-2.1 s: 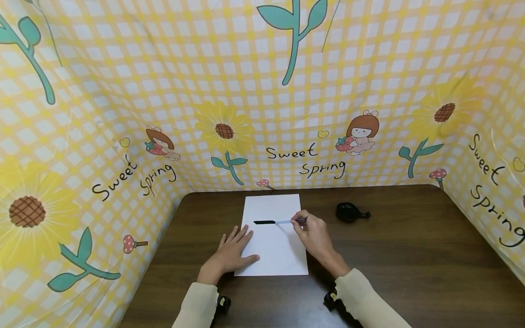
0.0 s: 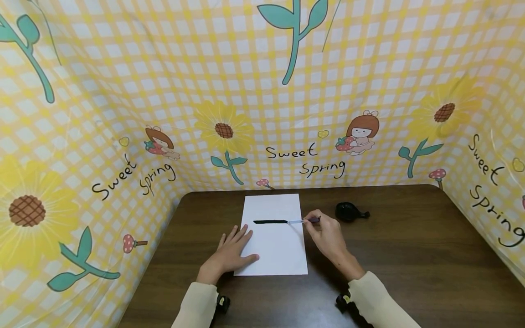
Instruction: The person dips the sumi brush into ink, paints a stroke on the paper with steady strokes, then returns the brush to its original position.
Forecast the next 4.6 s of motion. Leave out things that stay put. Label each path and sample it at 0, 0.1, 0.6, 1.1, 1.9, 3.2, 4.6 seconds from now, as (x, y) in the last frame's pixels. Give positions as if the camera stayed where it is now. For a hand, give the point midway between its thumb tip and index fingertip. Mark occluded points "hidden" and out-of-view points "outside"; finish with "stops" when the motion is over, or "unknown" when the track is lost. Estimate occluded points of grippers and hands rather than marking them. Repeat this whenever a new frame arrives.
thin light-blue ink brush: (303, 221) (303, 221) (305, 221) (306, 221) (307, 220) (314, 218) (326, 205)
right hand: (296, 219) (296, 219) (298, 219) (298, 219) (299, 218) (306, 215) (317, 203)

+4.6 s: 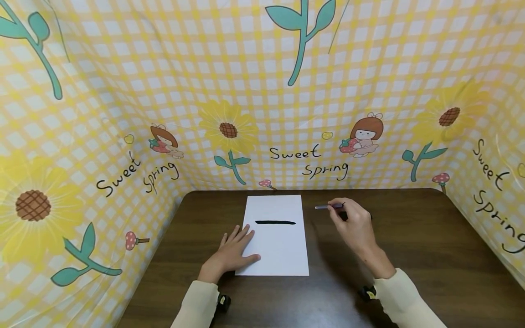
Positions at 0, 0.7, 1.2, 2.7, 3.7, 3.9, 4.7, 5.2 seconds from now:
thin light-blue ink brush: (329, 207) (336, 202) (342, 201) (364, 201) (372, 206) (373, 206) (368, 207) (368, 210)
right hand: (320, 205) (327, 201) (332, 200) (353, 201) (360, 207) (360, 209) (356, 219) (356, 221)

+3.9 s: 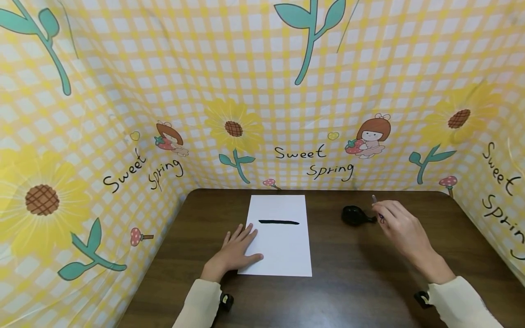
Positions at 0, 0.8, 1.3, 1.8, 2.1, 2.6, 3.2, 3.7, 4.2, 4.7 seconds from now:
thin light-blue ink brush: (378, 208) (373, 209) (374, 212) (372, 216) (371, 218) (370, 221) stops
right hand: (365, 210) (361, 220) (360, 223) (360, 230) (359, 233) (357, 237) (356, 240) (358, 244) stops

